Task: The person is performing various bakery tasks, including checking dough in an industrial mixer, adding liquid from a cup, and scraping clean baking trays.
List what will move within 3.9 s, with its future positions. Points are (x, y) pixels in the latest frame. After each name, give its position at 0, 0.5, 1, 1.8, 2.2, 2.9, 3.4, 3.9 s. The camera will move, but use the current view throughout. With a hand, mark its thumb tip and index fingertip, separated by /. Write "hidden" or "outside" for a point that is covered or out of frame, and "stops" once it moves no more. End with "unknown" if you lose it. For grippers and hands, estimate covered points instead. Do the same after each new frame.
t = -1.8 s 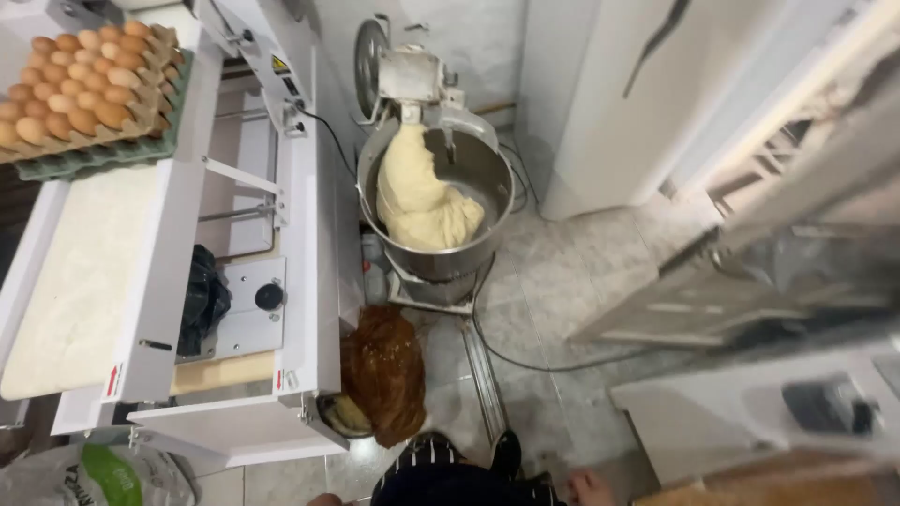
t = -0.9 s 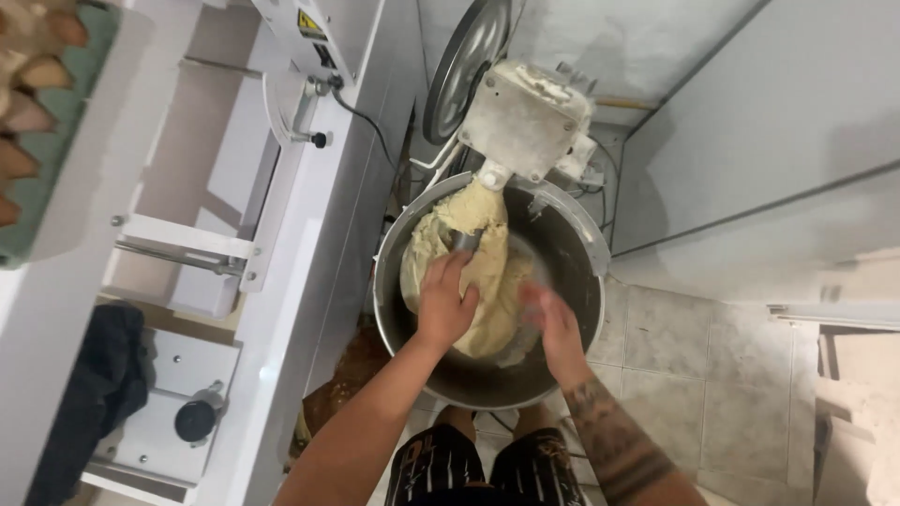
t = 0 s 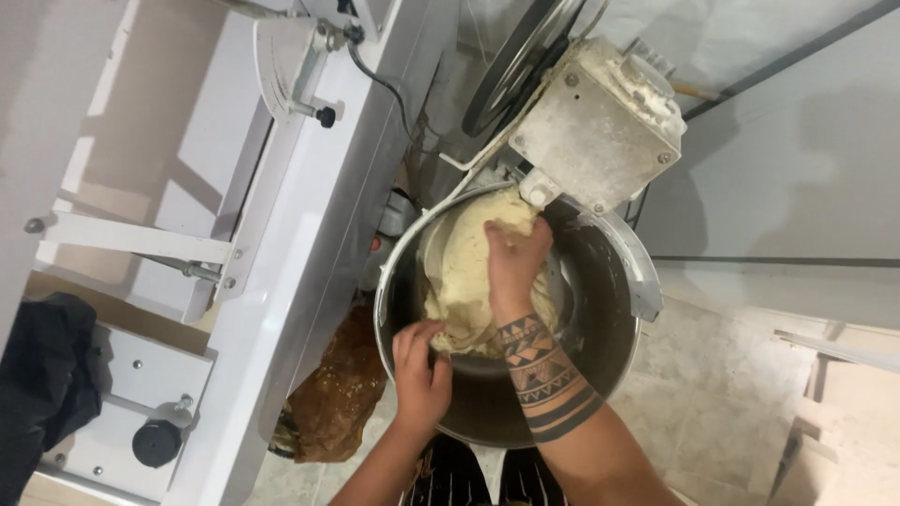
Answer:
pale yellow dough: (475, 274) (484, 280) (490, 296) (490, 283) (500, 281) (465, 288) (471, 283) (465, 299)
left hand: (439, 351)/(443, 325) (450, 305)/(443, 272) (480, 335)/(464, 310) (449, 323)/(440, 293) (469, 300)/(455, 257) (475, 389)/(463, 385) (496, 343)/(481, 316) (489, 411)/(492, 368)
right hand: (489, 223)/(530, 215) (443, 293)/(467, 263) (512, 403)/(512, 374) (464, 286)/(508, 255) (456, 391)/(472, 346) (482, 297)/(508, 269) (496, 365)/(493, 338) (516, 371)/(523, 343)

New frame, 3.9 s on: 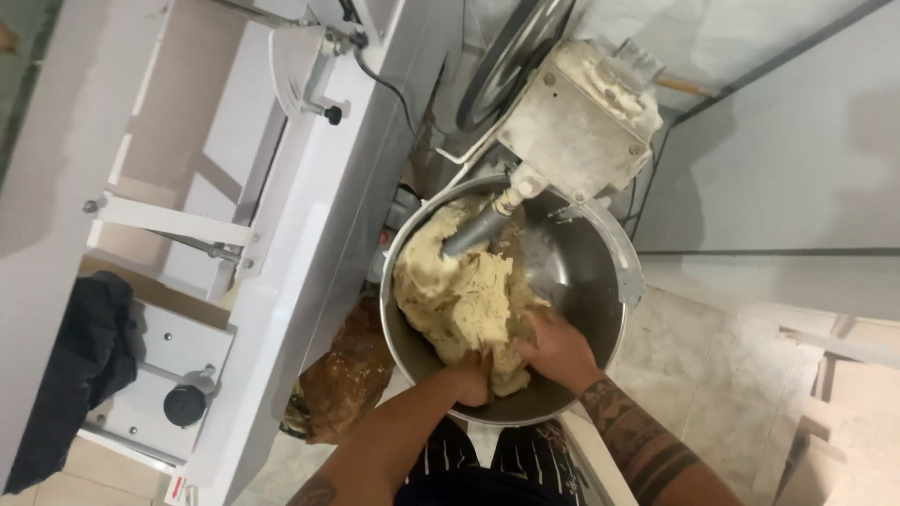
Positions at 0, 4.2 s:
right hand: (508, 357)/(517, 332) outside

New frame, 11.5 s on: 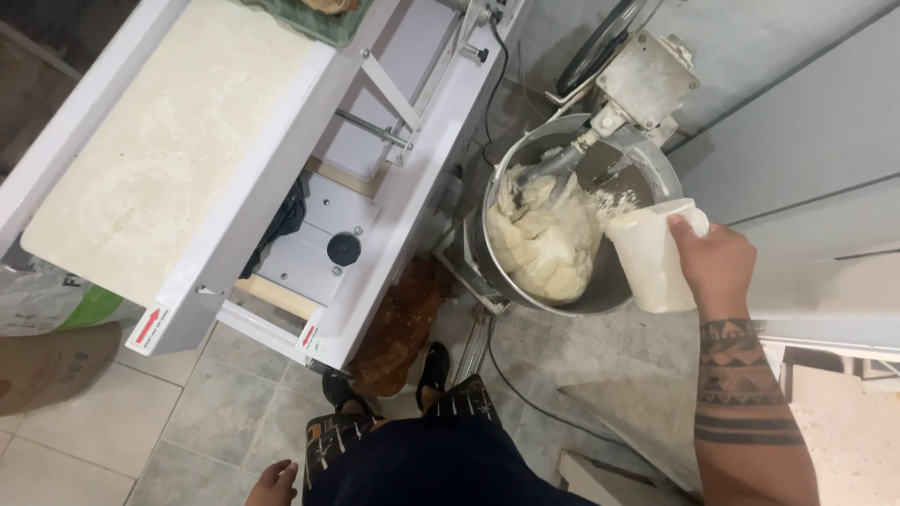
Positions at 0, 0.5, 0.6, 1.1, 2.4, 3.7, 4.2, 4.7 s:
white plastic measuring jug: (657, 256) (625, 262) (627, 271) (673, 276) (667, 272) hidden outside hidden
left hand: (293, 459)/(286, 469) (297, 461)/(293, 471) (296, 463)/(292, 474) (296, 458)/(292, 464) (282, 472)/(280, 479) outside unknown
right hand: (679, 219)/(701, 262) (651, 230)/(680, 266) (652, 235)/(688, 271) (699, 233)/(734, 274) (688, 227)/(722, 271) (101, 343)/(78, 320) outside (32, 426)/(58, 408)

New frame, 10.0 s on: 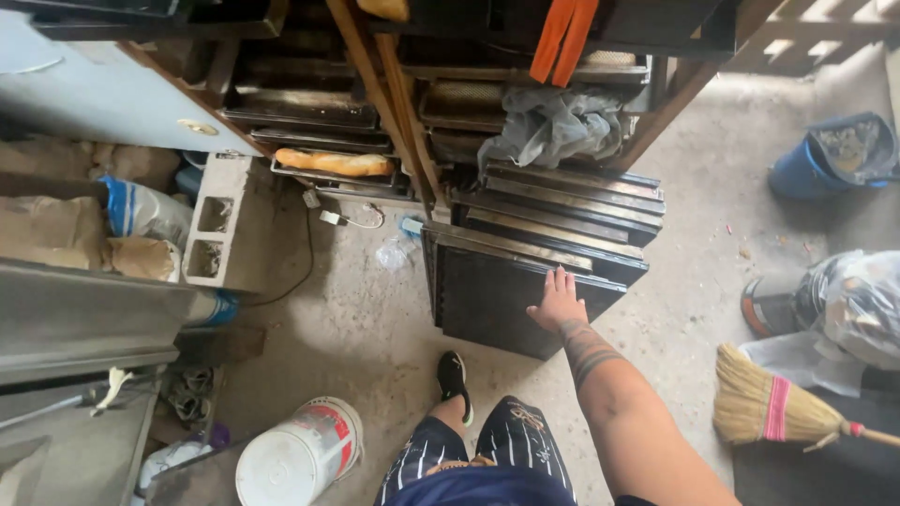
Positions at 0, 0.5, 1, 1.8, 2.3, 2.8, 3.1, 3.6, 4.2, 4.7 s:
black flat baking tray: (513, 301) (507, 345) (499, 400) outside outside outside outside outside outside outside
right hand: (530, 314)/(552, 278) (527, 377)/(536, 350) (514, 469)/(516, 467) outside outside outside outside outside outside outside

